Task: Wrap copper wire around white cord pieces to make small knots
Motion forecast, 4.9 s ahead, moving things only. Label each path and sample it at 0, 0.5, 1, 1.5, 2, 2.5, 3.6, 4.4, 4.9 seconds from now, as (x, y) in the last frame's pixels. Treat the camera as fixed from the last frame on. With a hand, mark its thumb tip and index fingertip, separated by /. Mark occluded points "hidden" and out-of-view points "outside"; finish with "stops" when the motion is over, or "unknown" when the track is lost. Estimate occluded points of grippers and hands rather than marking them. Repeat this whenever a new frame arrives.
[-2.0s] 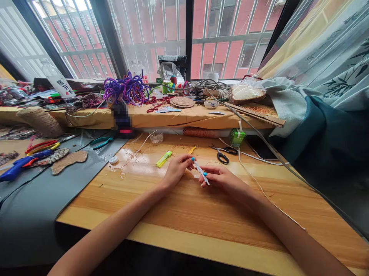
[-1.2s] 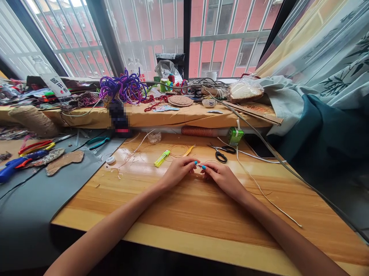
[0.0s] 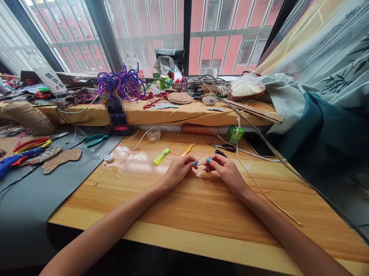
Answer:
left hand: (196, 163)/(198, 164) (195, 164)/(201, 163) (196, 169)/(205, 171) (199, 171)/(201, 177) (198, 171)/(202, 178) (201, 172)/(201, 179) (200, 167)/(202, 172) (200, 166)/(201, 171) (200, 169)/(205, 170)

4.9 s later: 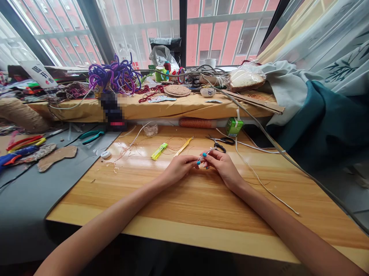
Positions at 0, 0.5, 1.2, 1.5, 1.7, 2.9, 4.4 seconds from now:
left hand: (198, 163)/(203, 164) (194, 161)/(201, 162) (195, 155)/(194, 157) (196, 154)/(193, 158) (196, 154)/(192, 158) (195, 155)/(193, 158) (194, 151)/(199, 154)
right hand: (203, 154)/(202, 156) (208, 153)/(204, 146) (201, 160)/(200, 165) (202, 158)/(197, 158) (200, 161)/(194, 162) (199, 163)/(196, 168) (200, 163)/(196, 169)

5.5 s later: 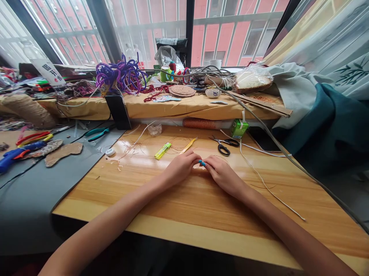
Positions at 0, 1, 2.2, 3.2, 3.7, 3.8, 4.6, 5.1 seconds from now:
bundle of white cord pieces: (202, 162) (202, 160) (200, 162) (205, 161) (203, 160) (203, 159) (214, 151) (214, 150)
thin copper wire piece: hidden hidden hidden (177, 138) (178, 126) (177, 119) (205, 169) (193, 151)
left hand: (199, 161)/(202, 163) (198, 158)/(200, 162) (199, 158)/(199, 165) (175, 138)/(174, 138) (171, 122)/(173, 123) (170, 113)/(173, 115) (203, 170)/(203, 171) (190, 153)/(195, 154)
right hand: (203, 163)/(200, 169) (206, 162)/(201, 164) (205, 168)/(202, 170) (214, 165)/(208, 169) (211, 165)/(208, 171) (210, 164)/(207, 171) (213, 152)/(213, 161) (213, 152)/(209, 158)

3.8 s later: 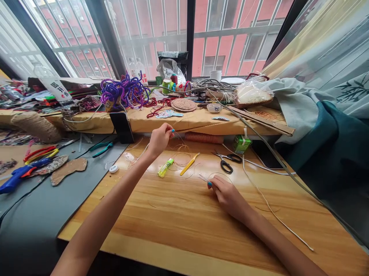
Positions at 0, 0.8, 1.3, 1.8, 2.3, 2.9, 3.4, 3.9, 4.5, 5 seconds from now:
bundle of white cord pieces: (205, 179) (216, 176) (216, 172) (200, 183) (201, 185) (201, 188) (199, 185) (197, 183) (201, 186) (205, 184)
thin copper wire piece: (179, 137) (208, 191) (196, 172) (203, 186) stops
left hand: (172, 132)/(175, 133) (206, 193)/(206, 193) (192, 175)/(197, 175) (202, 184)/(204, 171) (203, 184)/(202, 185) (204, 189)/(203, 193) (204, 185)/(201, 189) (203, 183)/(199, 187) (198, 186)/(198, 190) (199, 189)/(200, 192)
right hand: (212, 185)/(210, 192) (216, 177)/(216, 186) (215, 175)/(211, 180) (207, 188)/(206, 197) (208, 190)/(201, 194) (204, 184)/(203, 197) (207, 183)/(212, 166) (204, 192)/(196, 187) (206, 187)/(208, 198) (209, 184)/(211, 195)

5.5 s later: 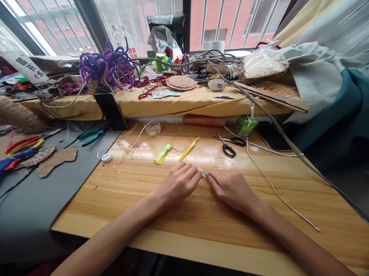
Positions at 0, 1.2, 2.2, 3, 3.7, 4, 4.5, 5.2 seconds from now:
bundle of white cord pieces: (204, 172) (203, 169) (212, 166) (209, 164) (222, 190) (216, 171) (203, 178) (210, 184)
thin copper wire piece: (204, 174) (206, 172) (202, 172) (199, 173) (207, 183) (203, 172) (202, 179) (205, 183)
left hand: (201, 178)/(199, 180) (202, 172)/(203, 168) (199, 169)/(200, 174) (195, 167)/(199, 170) (202, 184)/(209, 186) (203, 174)/(204, 176) (194, 174)/(202, 177) (198, 182)/(204, 182)
right hand: (209, 177)/(212, 186) (210, 176)/(207, 183) (206, 180)/(201, 183) (207, 181)/(206, 187) (209, 176)/(211, 186) (207, 177)/(203, 183) (209, 183)/(204, 181) (205, 178)/(208, 190)

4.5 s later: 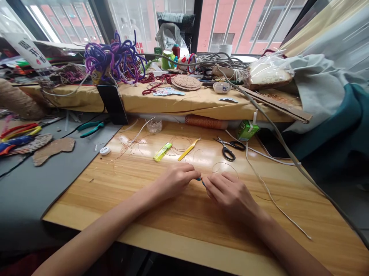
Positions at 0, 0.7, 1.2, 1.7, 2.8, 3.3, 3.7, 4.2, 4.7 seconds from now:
bundle of white cord pieces: (201, 179) (208, 185) (206, 185) (199, 171) (211, 179) (210, 178) (209, 176) (205, 174) (203, 169)
thin copper wire piece: (201, 179) (204, 184) (205, 185) (200, 174) (204, 173) (203, 170) (201, 166) stops
left hand: (193, 174)/(200, 178) (196, 182)/(202, 183) (200, 181)/(204, 186) (198, 172)/(199, 176) (201, 177)/(201, 176) (199, 170)/(202, 171) (198, 168)/(203, 165) (199, 168)/(197, 167) (198, 168)/(199, 165)
right hand: (208, 184)/(202, 182) (204, 179)/(206, 191) (205, 184)/(207, 195) (205, 177)/(199, 177) (206, 172)/(201, 174) (206, 172)/(199, 174) (207, 170)/(199, 170) stops

